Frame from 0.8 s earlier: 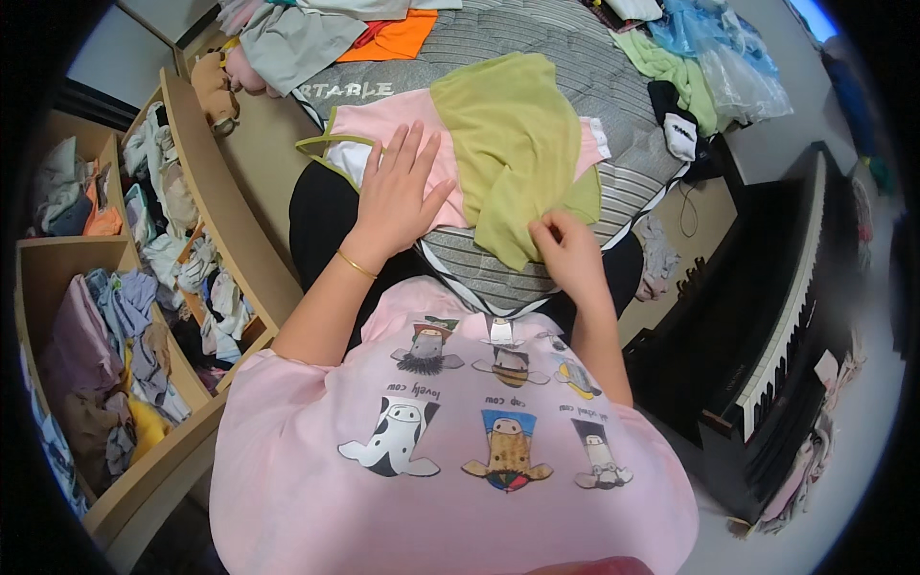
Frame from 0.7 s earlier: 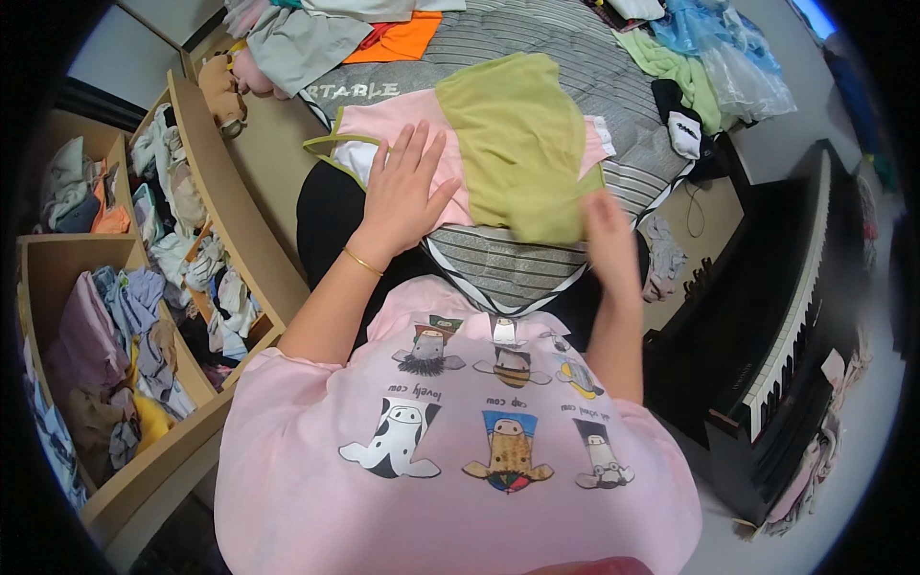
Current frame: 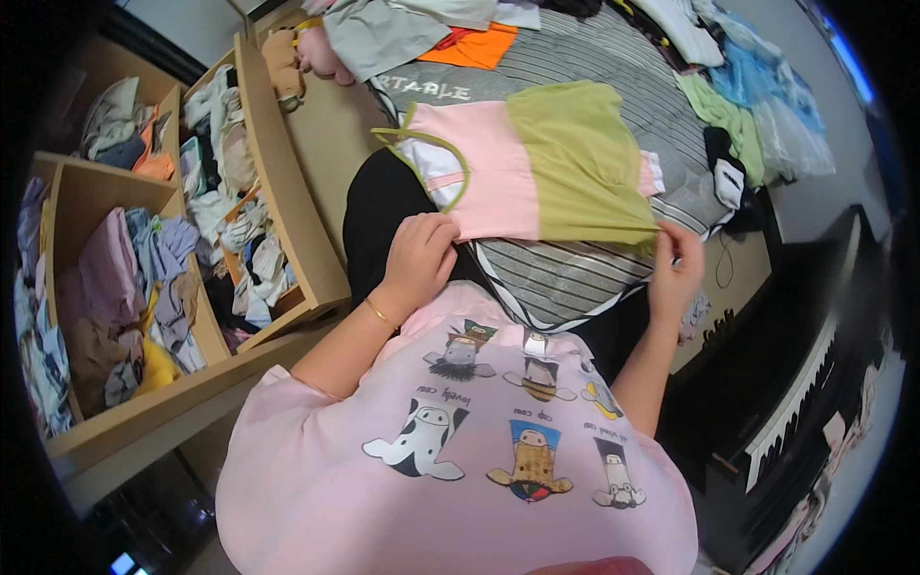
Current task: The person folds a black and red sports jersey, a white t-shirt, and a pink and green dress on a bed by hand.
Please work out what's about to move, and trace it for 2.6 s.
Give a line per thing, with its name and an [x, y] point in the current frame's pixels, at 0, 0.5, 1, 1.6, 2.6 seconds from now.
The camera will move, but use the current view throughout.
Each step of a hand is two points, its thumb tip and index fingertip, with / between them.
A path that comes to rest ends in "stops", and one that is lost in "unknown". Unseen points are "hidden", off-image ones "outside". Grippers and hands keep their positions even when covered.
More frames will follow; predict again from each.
pink and green dress: [529, 165] [521, 169] [512, 183] [511, 183] [526, 194]
left hand: [449, 248]/[454, 233] [430, 239]/[425, 219] [344, 220]/[339, 220] [374, 231]/[377, 224] [589, 128]/[584, 120]
right hand: [655, 236]/[658, 226] [555, 250]/[549, 199] [615, 269]/[594, 238] [601, 213]/[596, 203] [610, 246]/[622, 243]

